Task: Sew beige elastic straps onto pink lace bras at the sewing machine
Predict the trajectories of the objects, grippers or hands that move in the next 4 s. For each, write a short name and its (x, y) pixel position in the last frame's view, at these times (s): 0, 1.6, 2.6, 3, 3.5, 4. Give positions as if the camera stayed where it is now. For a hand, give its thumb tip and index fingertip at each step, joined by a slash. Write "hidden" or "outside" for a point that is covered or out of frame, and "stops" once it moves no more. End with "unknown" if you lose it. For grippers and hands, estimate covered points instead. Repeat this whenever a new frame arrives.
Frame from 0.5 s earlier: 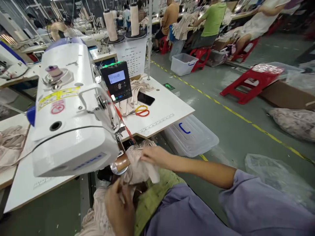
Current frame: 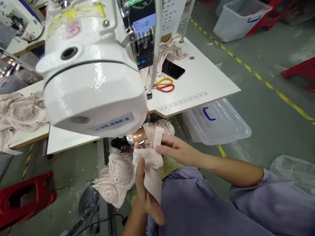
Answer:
pink lace bra: (150, 157) (141, 144) (141, 141) (144, 138) (147, 136) (166, 142)
left hand: (154, 194)/(134, 153) (141, 152)/(135, 138) (143, 153)/(132, 138) (146, 151)/(137, 135) (147, 151)/(120, 135) (175, 177)/(170, 158)

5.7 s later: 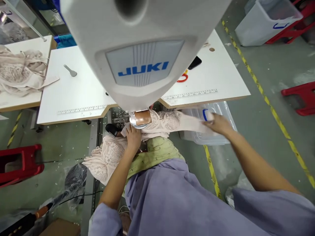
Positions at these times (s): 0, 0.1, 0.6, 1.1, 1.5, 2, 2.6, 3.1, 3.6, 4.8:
pink lace bra: (165, 123) (160, 123) (150, 128) (153, 121) (153, 121) (153, 121) (153, 121) (153, 121) hidden hidden
pink lace bra: (109, 155) (109, 155) (109, 155) (113, 156) (168, 164) (175, 137) (165, 152) (167, 148) (153, 139) (154, 139)
beige elastic strap: hidden hidden hidden hidden hidden (158, 59) (167, 133) (171, 115) (156, 120) (156, 122)
left hand: (139, 131)/(141, 124) (144, 132)/(147, 125) (140, 145)/(140, 139) (102, 178)/(104, 189) (160, 140)/(158, 143) (171, 135)/(168, 145) (170, 138)/(170, 141) (166, 127)/(171, 127) (141, 125)/(140, 117) (145, 117)/(149, 114)
right hand: (198, 117)/(204, 113) (182, 126)/(189, 115) (159, 136)/(151, 127) (127, 172)/(121, 156) (173, 169)/(172, 169) (159, 59)/(157, 59) (178, 136)/(169, 138) (172, 108)/(164, 117) (145, 96)/(149, 98) (144, 97)/(148, 99)

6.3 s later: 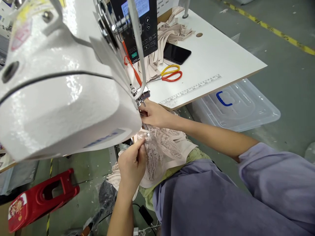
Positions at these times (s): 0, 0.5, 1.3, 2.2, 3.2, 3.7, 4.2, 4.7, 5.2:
pink lace bra: (161, 152) (161, 151) (156, 151) (154, 151) (160, 154) (219, 159) (174, 145) (172, 149) (171, 146)
beige elastic strap: (154, 140) (155, 137) (154, 135) (151, 134) (149, 130) (178, 121) (208, 112) (166, 155) (164, 158)
left hand: (141, 146)/(145, 139) (137, 147)/(137, 138) (136, 142)/(137, 135) (129, 144)/(129, 140) (139, 140)/(137, 140) (192, 160)/(191, 163) (136, 154)/(133, 153) (158, 159)/(158, 150) (162, 161)/(161, 167)
right hand: (137, 119)/(136, 117) (139, 117)/(139, 117) (139, 116)/(137, 115) (135, 117)/(134, 116) (139, 115)/(138, 114) (175, 119)/(177, 118) (249, 82)/(258, 81) (169, 157)/(170, 155) (166, 163)/(163, 159)

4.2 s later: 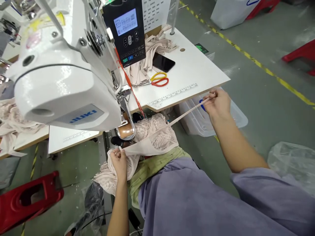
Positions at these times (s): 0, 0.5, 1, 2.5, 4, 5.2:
pink lace bra: (157, 141) (151, 141) (151, 139) (150, 134) (144, 142) (141, 144)
beige elastic strap: (186, 113) (146, 146) (145, 149) (136, 149) (134, 140) (132, 140)
left hand: (123, 150)/(121, 149) (139, 149)/(140, 142) (143, 151)/(142, 157) (134, 155)/(138, 153) (132, 147)/(134, 146) (130, 142)/(132, 147)
right hand: (214, 90)/(218, 90) (149, 148)/(150, 146) (146, 154)/(144, 150) (142, 158)/(142, 162) (137, 137)/(137, 141) (133, 139)/(133, 142)

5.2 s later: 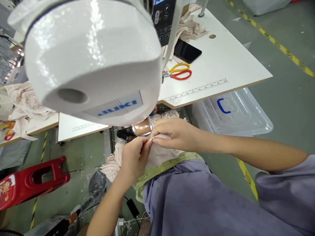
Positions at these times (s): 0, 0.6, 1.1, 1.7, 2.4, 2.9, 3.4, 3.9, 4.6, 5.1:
pink lace bra: (162, 144) (158, 140) (158, 137) (157, 133) (155, 133) (154, 134) (156, 154) (155, 146) (161, 144) (169, 143)
beige elastic strap: (151, 138) (145, 126) (147, 126) hidden hidden hidden (149, 141) (137, 145) (141, 143) (143, 144)
left hand: (149, 141)/(149, 146) (135, 139)/(142, 130) (133, 137)/(142, 129) (135, 134)/(140, 126) (134, 135)/(138, 129) (134, 135)/(134, 129) (136, 152)/(141, 157) (130, 149)/(132, 152) (139, 147)/(144, 148) (145, 140)/(146, 150)
right hand: (153, 138)/(153, 141) (146, 127)/(146, 127) (151, 130)/(149, 119) (148, 117)/(139, 115) (147, 117)/(137, 113) (148, 120)/(143, 114) (148, 166)/(150, 165) (137, 149)/(138, 147) (143, 147)/(141, 142) (167, 105)/(159, 104)

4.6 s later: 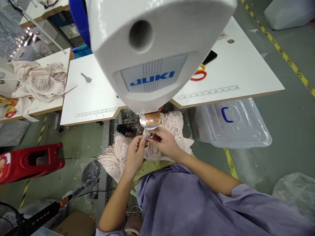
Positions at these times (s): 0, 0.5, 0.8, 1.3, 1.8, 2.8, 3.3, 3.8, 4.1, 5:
red and yellow scissors: (197, 73) (197, 73) (196, 69) (178, 146) (176, 146) (193, 97) (199, 75) stops
pink lace bra: (167, 138) (175, 138) (181, 136) (166, 138) (164, 138) (170, 138) (172, 130) (174, 130) (171, 123) (170, 121)
beige elastic strap: (147, 134) (149, 135) (150, 135) (152, 135) (148, 133) (157, 134) (162, 134) (159, 116) hidden hidden
left hand: (145, 137)/(149, 140) (151, 132)/(150, 141) (156, 132)/(154, 139) (150, 133)/(153, 136) (146, 132)/(147, 140) (140, 134)/(142, 131) (164, 140)/(160, 147) (156, 127)/(156, 123) (151, 123)/(151, 116) (149, 122)/(149, 118)
right hand: (148, 138)/(146, 133) (178, 100)/(170, 99) (201, 71)/(197, 67) (180, 153)/(174, 142) (176, 151)/(171, 141) (191, 101)/(192, 96) (172, 159)/(161, 140) (162, 106)/(163, 106) (154, 98)/(152, 95) (156, 97)/(155, 97)

